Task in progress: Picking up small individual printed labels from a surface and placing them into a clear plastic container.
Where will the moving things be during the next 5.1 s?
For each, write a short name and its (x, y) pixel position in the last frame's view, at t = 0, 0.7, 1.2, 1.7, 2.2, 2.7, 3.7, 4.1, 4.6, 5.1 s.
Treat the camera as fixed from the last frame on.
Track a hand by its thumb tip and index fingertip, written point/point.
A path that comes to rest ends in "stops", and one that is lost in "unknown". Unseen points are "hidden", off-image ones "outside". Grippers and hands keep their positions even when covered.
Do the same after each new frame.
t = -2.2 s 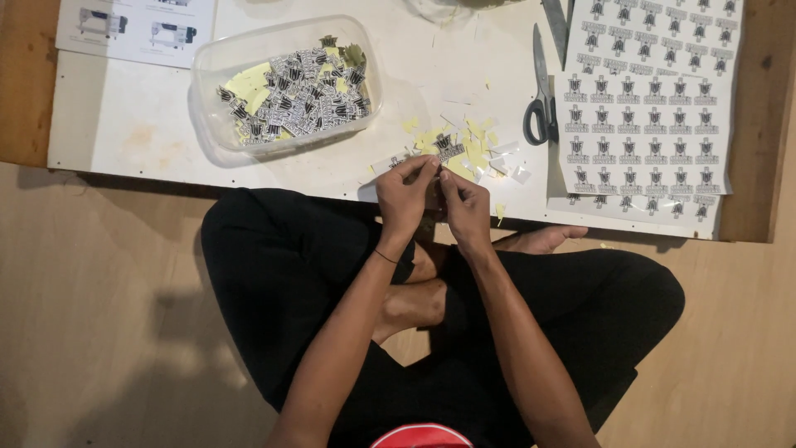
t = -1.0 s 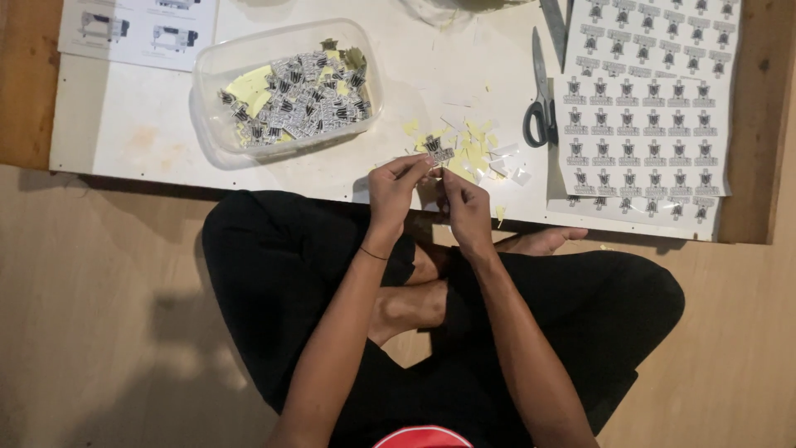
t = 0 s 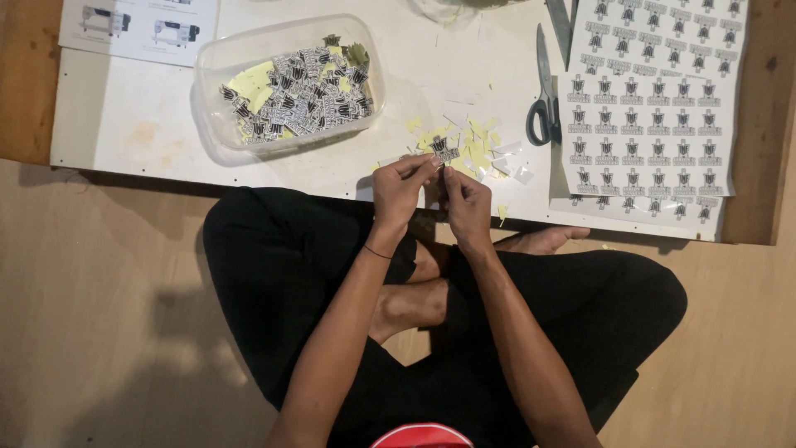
right hand: (450, 167)/(437, 194) (451, 167)/(441, 198) (450, 171)/(438, 195) (449, 172)/(440, 200) (447, 172)/(437, 197) (448, 172)/(439, 197) (445, 175)/(434, 192) (461, 170)/(442, 179) (443, 161)/(428, 186) (439, 159)/(423, 185)

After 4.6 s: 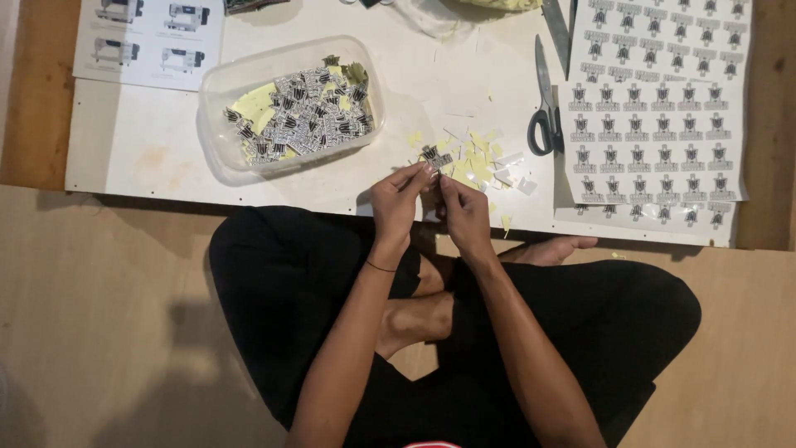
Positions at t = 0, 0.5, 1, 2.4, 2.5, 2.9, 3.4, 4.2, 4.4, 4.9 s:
left hand: (430, 168)/(426, 163) (430, 168)/(422, 163) (430, 169)/(421, 164) (431, 174)/(436, 174) (431, 174)/(435, 174) (431, 174)/(437, 176) (433, 174)/(438, 174) (423, 166)/(425, 163) (429, 169)/(432, 173) (431, 174)/(434, 176)
right hand: (444, 177)/(430, 202) (439, 176)/(425, 201) (439, 176)/(422, 192) (443, 185)/(443, 182) (442, 185)/(442, 180) (443, 185)/(445, 180) (462, 173)/(453, 181) (455, 176)/(435, 187) (442, 182)/(423, 188) (439, 176)/(428, 206)

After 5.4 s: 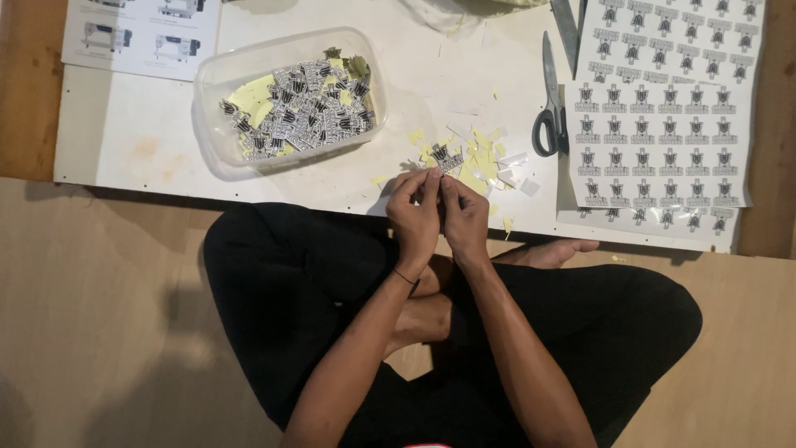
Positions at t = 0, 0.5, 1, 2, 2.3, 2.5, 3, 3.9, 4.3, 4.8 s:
thin black craft tool: hidden hidden hidden hidden hidden hidden hidden (482, 185) (480, 184) (447, 208)
left hand: (438, 173)/(437, 172) (436, 174)/(436, 172) (438, 173)/(438, 171) (429, 165)/(435, 177) (431, 170)/(437, 180) (431, 167)/(437, 179) (435, 169)/(437, 180) (437, 174)/(436, 166) (442, 172)/(440, 159) (433, 165)/(428, 149)
right hand: (447, 177)/(431, 204) (447, 177)/(429, 202) (446, 178)/(429, 201) (448, 191)/(438, 187) (449, 188)/(444, 208) (450, 187)/(441, 196) (450, 190)/(439, 186) (466, 177)/(460, 186) (465, 175)/(456, 183) (447, 183)/(436, 177)

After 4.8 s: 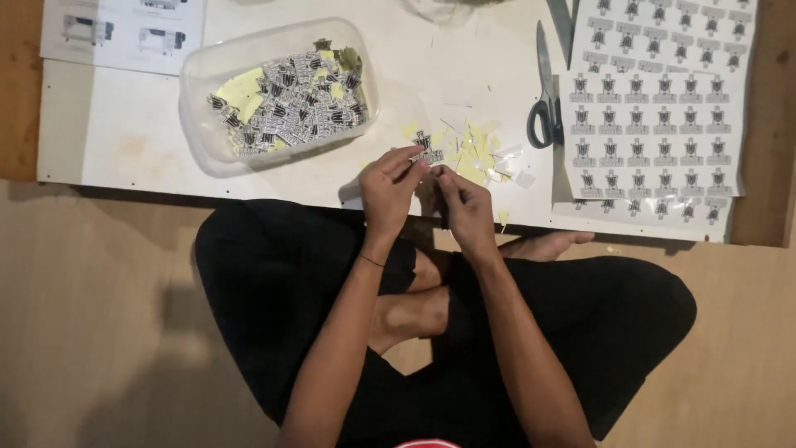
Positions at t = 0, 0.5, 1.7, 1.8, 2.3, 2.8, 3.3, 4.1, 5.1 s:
right hand: (442, 180)/(431, 174) (436, 183)/(427, 171) (437, 179)/(426, 171) (437, 180)/(426, 173) (436, 181)/(425, 173) (444, 178)/(432, 176) (444, 178)/(433, 175) (449, 171)/(448, 166) (452, 172)/(449, 173)

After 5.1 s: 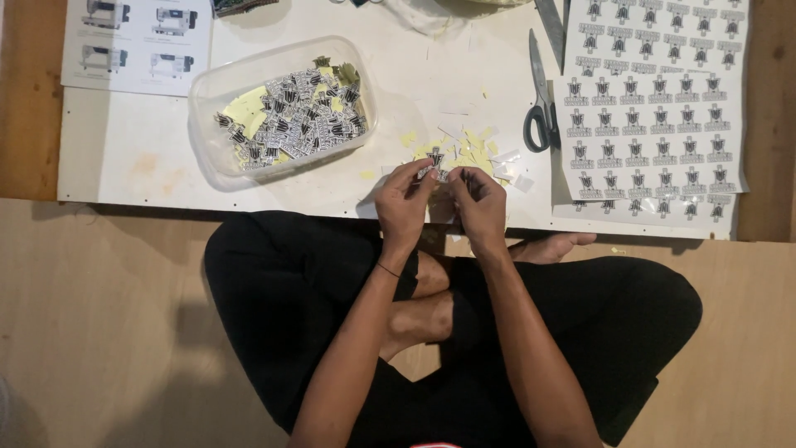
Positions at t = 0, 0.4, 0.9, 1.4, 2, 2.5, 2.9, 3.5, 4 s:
right hand: (451, 178)/(448, 179) (451, 181)/(448, 180) (467, 170)/(447, 171) (449, 177)/(435, 191) (449, 176)/(436, 190) (450, 176)/(435, 187) (454, 187)/(444, 181) stops

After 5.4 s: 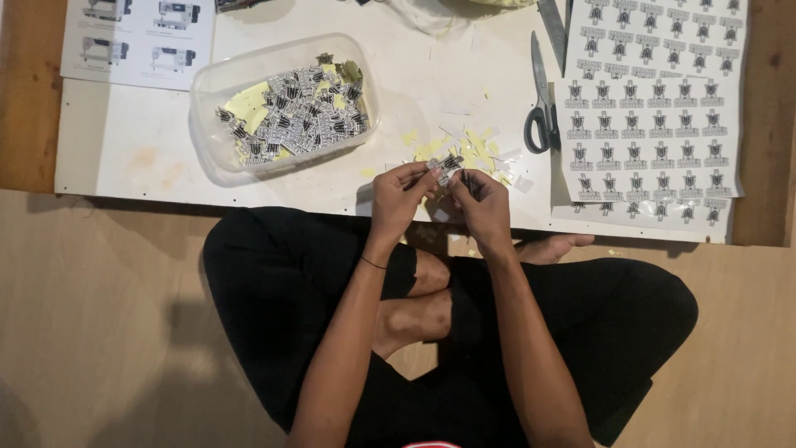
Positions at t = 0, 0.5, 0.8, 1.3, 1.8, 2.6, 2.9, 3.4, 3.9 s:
right hand: (451, 182)/(447, 184) (446, 189)/(434, 193) (445, 191)/(434, 187) (447, 188)/(433, 189) (447, 189)/(437, 187) (436, 185)/(446, 189) (450, 188)/(443, 211) (438, 198)/(426, 190) (449, 191)/(442, 177)

